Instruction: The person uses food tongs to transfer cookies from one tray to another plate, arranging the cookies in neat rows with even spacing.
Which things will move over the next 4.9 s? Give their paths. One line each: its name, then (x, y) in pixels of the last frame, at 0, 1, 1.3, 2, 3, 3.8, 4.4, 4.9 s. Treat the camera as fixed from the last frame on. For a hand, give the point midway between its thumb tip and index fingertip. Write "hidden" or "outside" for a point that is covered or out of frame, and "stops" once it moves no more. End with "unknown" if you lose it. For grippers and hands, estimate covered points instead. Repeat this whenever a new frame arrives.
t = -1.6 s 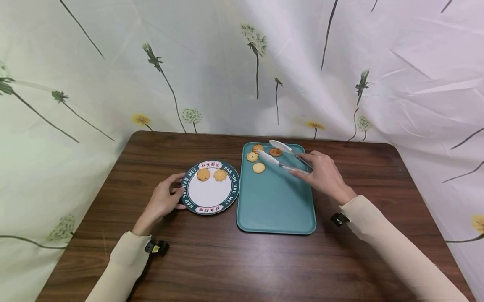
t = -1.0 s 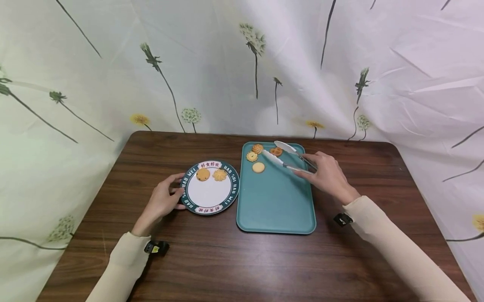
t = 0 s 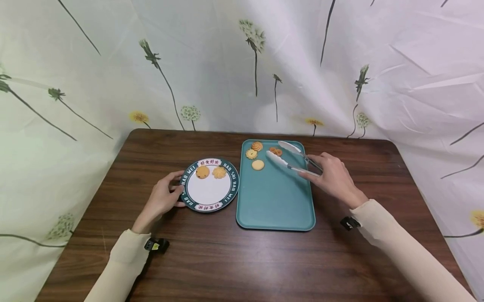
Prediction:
metal food tongs with white tips: (296, 159) (296, 161) (296, 162) (296, 162) (290, 160) (276, 161) (260, 170) (247, 178)
pretzel-shaped cookie: (276, 151) (276, 152) (276, 152) (276, 152) (271, 151) (253, 151) (234, 160) (221, 170)
right hand: (294, 166) (295, 166) (294, 167) (293, 167) (288, 166) (273, 167) (257, 173) (245, 181)

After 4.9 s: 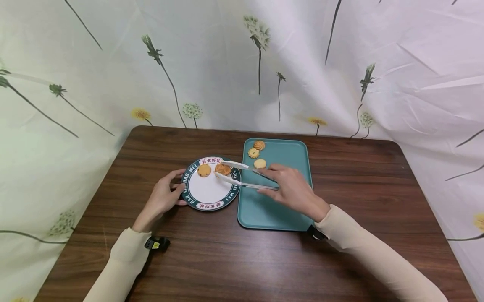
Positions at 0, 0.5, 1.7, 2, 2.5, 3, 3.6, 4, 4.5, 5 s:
metal food tongs with white tips: (249, 177) (239, 183) (229, 188) (229, 188) (226, 188) (226, 187) (226, 186) (225, 186) (229, 179) (240, 170)
pretzel-shaped cookie: (223, 169) (212, 177) (203, 185) (202, 185) stops
right hand: (247, 181) (237, 187) (226, 192) (226, 191) (224, 190) (224, 189) (224, 188) (224, 189) (228, 183) (240, 174)

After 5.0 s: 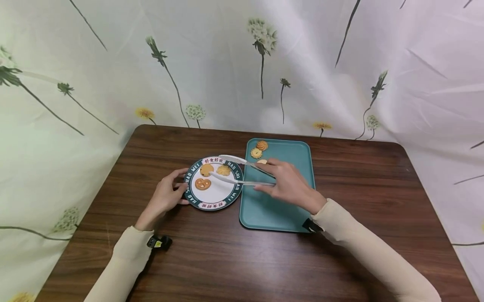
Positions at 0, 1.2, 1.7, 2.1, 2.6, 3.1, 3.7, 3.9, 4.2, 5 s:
metal food tongs with white tips: (244, 173) (272, 170) (278, 172) (282, 172) (285, 171) stops
right hand: (245, 177) (269, 174) (275, 176) (280, 176) (283, 176) stops

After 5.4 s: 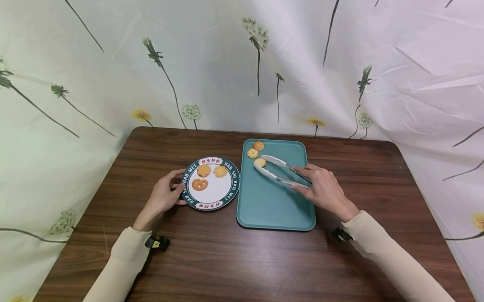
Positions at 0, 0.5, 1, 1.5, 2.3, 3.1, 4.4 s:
metal food tongs with white tips: (284, 172) (284, 172) (282, 172) (282, 172) (279, 172) (267, 178) (249, 188)
plain pale round cookie: (260, 163) (260, 163) (260, 162) (259, 163) (255, 163) (241, 169) (221, 182)
right hand: (282, 178) (281, 178) (280, 177) (280, 177) (277, 177) (265, 182) (247, 191)

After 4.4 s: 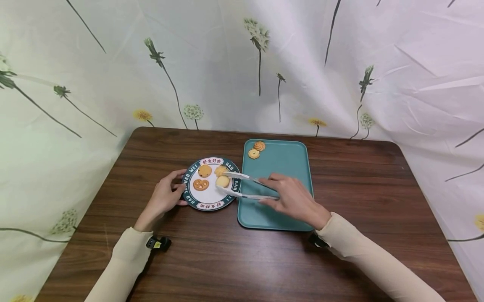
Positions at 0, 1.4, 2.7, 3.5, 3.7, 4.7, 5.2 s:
metal food tongs with white tips: (250, 188) (247, 190) (250, 180) (264, 165) (267, 163) (272, 161) (273, 160)
right hand: (248, 191) (244, 193) (248, 184) (261, 169) (264, 167) (269, 165) (270, 165)

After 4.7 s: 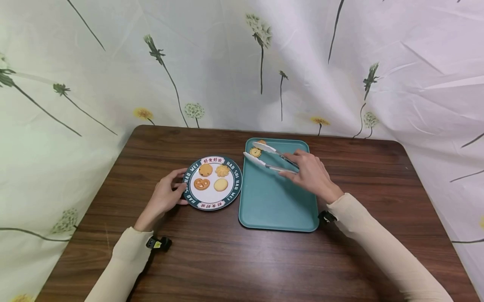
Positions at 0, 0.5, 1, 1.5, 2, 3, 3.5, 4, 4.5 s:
metal food tongs with white tips: (274, 160) (275, 160) (275, 160) (277, 162) (277, 163) (278, 167) (278, 168) (277, 168) (271, 173)
pale ring-shaped cookie: (255, 152) (255, 152) (255, 152) (255, 155) (256, 154) (257, 157) (256, 159) (254, 160) (246, 164)
right hand: (271, 164) (272, 164) (273, 165) (274, 167) (275, 168) (275, 171) (275, 172) (274, 173) (268, 178)

